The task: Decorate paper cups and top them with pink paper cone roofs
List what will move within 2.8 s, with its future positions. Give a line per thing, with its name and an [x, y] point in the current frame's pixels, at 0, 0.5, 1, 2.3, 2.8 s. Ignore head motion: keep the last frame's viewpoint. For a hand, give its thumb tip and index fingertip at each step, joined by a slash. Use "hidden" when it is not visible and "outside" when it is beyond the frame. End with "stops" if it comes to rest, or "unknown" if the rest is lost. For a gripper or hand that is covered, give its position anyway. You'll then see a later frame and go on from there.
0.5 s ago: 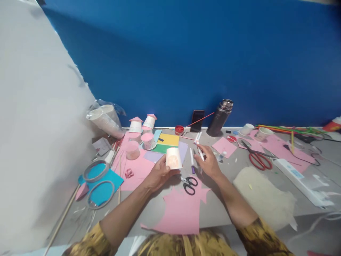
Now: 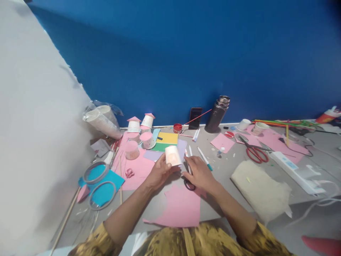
white paper cup with drawings: [173, 156] [172, 156] [170, 155] [171, 165] [173, 170]
white marker with teal cap: [205, 159] [205, 159] [204, 155] [214, 185] [212, 193]
left hand: [173, 164]/[175, 152] [168, 159]/[173, 153] [168, 158]/[169, 149] [160, 167]/[175, 158] [165, 172]/[174, 161]
right hand: [184, 172]/[184, 158] [181, 171]/[184, 161] [203, 156]/[203, 155] [204, 186]/[201, 181] [200, 191]/[196, 187]

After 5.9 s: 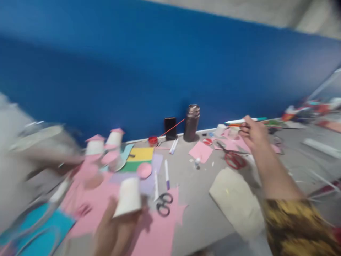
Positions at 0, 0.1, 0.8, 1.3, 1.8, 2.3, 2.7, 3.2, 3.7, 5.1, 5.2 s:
white paper cup with drawings: [129, 197] [139, 195] [126, 224] [114, 233] [126, 226] [133, 220] [136, 221] [138, 220] [137, 220] [142, 226] [141, 228]
white marker with teal cap: [246, 120] [238, 141] [161, 249] outside [167, 250] [173, 249] [177, 238] [176, 238] [176, 249] [180, 255] [181, 254]
left hand: [121, 191]/[140, 189] [125, 191]/[143, 189] [106, 229]/[131, 204] [89, 243]/[126, 213] [106, 218]/[139, 214] [119, 210]/[144, 213] [129, 213]/[150, 210] [119, 212]/[151, 209] [124, 212]/[151, 208] [133, 222]/[149, 218] [133, 223]/[151, 218]
right hand: [242, 113]/[244, 126] [227, 135]/[232, 147] outside/[143, 254] outside [157, 247]/[151, 248] [162, 246]/[156, 248] [167, 242]/[162, 244] [167, 242]/[161, 242] [166, 249]/[160, 250] outside [171, 254]/outside

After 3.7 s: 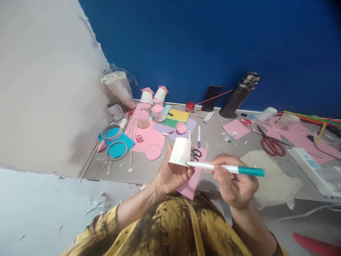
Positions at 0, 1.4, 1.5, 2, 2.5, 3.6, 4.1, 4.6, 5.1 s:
white paper cup with drawings: [181, 151] [184, 156] [184, 156] [186, 158] stops
white marker with teal cap: [225, 168] [225, 173] [225, 173] [232, 173] [241, 174] [236, 173] [232, 174] [230, 175] [228, 177]
left hand: [172, 143]/[192, 148] [180, 151]/[190, 154] [180, 151]/[191, 154] [181, 152]/[195, 154] [182, 154]/[197, 153] [183, 155]/[197, 152] [183, 154]/[196, 152] [182, 154]/[195, 154] [180, 154]/[194, 155]
right hand: [214, 166]/[212, 165] [215, 172]/[213, 170] [216, 172]/[214, 171] [221, 171]/[218, 171] [231, 171]/[227, 171] [224, 172]/[222, 171] [221, 174]/[220, 176] [218, 175]/[217, 174] [217, 176]/[215, 176]

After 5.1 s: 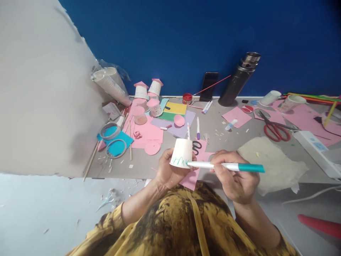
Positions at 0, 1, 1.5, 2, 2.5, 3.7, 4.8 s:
white paper cup with drawings: [182, 153] [181, 153] [180, 153] [179, 153] [178, 153] [189, 147] [173, 130]
white marker with teal cap: [225, 166] [226, 165] [219, 164] [216, 165] [212, 163] [206, 138] [199, 152]
left hand: [177, 147]/[192, 147] [177, 148]/[183, 144] [176, 148]/[181, 146] [177, 149]/[180, 147] [178, 150]/[180, 146] [185, 155]/[176, 138] [168, 141]/[167, 142]
right hand: [214, 166]/[212, 166] [212, 165]/[210, 164] [207, 164]/[204, 164] [204, 164]/[201, 165] [202, 163]/[198, 164] [197, 144]/[200, 135] [194, 152]/[186, 147]

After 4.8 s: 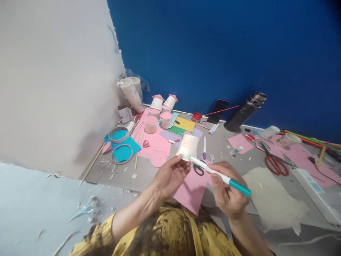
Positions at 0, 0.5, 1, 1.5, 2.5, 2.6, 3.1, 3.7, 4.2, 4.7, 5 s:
white paper cup with drawings: [188, 146] [189, 147] [188, 148] [190, 150] [187, 150] [188, 150] [199, 160] [200, 158] [201, 151] [198, 152] [197, 152]
white marker with teal cap: [220, 176] [221, 175] [227, 174] [244, 171] [213, 178] [220, 178] [219, 155] [225, 152] [230, 180] [231, 178] [236, 175]
left hand: [181, 157]/[181, 157] [184, 158]/[184, 159] [184, 158]/[184, 160] [189, 161]/[186, 165] [184, 162]/[183, 164] [184, 161]/[184, 164] [197, 176]/[198, 179] [192, 168]/[190, 171] [197, 163]/[196, 167] [196, 163]/[194, 168] [194, 164]/[193, 168]
right hand: [212, 175]/[208, 168] [212, 174]/[208, 168] [218, 173]/[214, 167] [237, 169]/[233, 163] [208, 179]/[204, 175] [213, 178]/[210, 173] [211, 158]/[214, 149] [217, 160]/[222, 148] [219, 179]/[216, 173] [220, 175]/[216, 169] [224, 174]/[221, 170]

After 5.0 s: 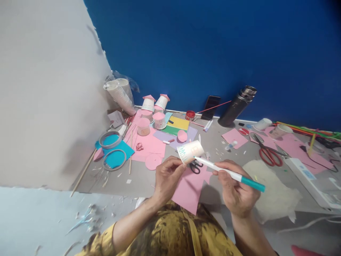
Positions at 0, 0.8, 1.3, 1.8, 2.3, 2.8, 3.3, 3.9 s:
white paper cup with drawings: [190, 151] [174, 140] [171, 134] [173, 126] [178, 123] [172, 123] stops
white marker with teal cap: [229, 173] [254, 149] [239, 146] stops
red paintbrush: [213, 107] [213, 107] [213, 107] [213, 107] [213, 107] [214, 106] [214, 105] [205, 101]
left hand: [188, 164]/[187, 168] [168, 147]/[165, 149] [166, 141]/[162, 145] [168, 133]/[165, 135] [174, 130]/[171, 134] [167, 128]/[165, 134] stops
right hand: [217, 173]/[214, 168] [246, 158]/[247, 148] [235, 151]/[233, 147] [264, 159]/[258, 159] [235, 148]/[233, 151] [207, 106]/[207, 108] [206, 105]/[207, 107] [198, 106]/[197, 107]

